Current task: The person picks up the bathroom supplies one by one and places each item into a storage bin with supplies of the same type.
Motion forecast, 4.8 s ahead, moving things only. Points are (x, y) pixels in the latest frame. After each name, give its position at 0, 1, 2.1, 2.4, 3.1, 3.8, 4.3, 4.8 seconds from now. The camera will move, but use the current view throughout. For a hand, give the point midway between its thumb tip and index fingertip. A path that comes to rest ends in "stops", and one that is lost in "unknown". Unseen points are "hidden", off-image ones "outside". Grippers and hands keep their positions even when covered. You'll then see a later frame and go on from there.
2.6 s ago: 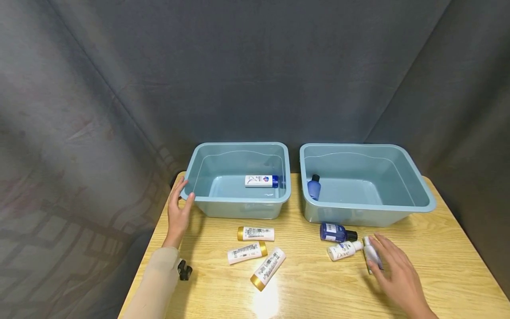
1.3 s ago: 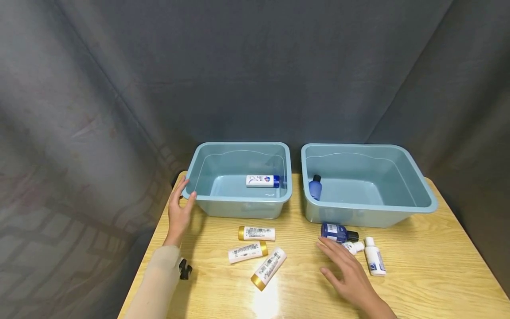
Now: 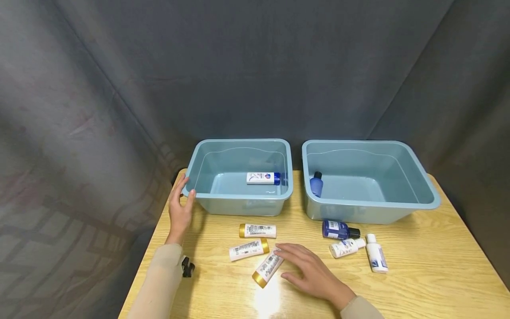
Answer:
white bottle with gold cap: (270, 266) (269, 268) (268, 268) (268, 269) (266, 263) (262, 254) (259, 249) (257, 238)
right hand: (281, 268) (267, 271) (268, 272) (268, 273) (265, 267) (261, 258) (259, 253) (258, 243)

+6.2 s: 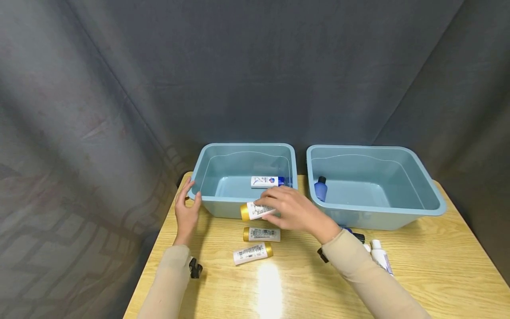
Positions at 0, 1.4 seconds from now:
white bottle with gold cap: (261, 209) (260, 189)
right hand: (261, 213) (260, 192)

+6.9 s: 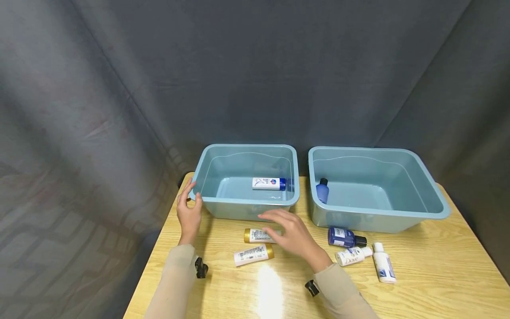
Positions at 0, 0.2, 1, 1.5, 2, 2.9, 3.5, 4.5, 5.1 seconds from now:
right hand: (263, 227) (264, 231) (257, 248) (252, 255) (249, 259) (247, 261) (248, 260) (248, 262) (248, 257)

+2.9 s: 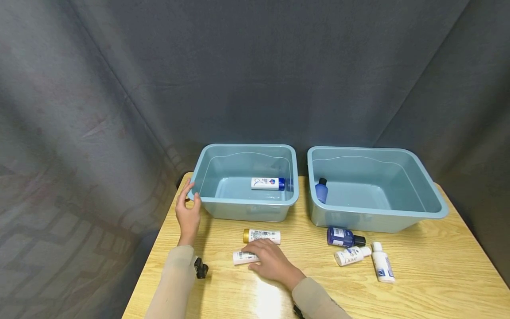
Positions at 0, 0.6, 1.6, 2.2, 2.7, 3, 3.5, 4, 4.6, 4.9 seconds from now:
white bottle with gold cap: (253, 257) (253, 257) (252, 259) (252, 254) (251, 251) (250, 247) (250, 242) (250, 236) (251, 229) (252, 224)
right hand: (247, 261) (248, 260) (248, 262) (247, 257) (246, 254) (245, 252) (245, 246) (247, 241) (248, 234) (249, 228)

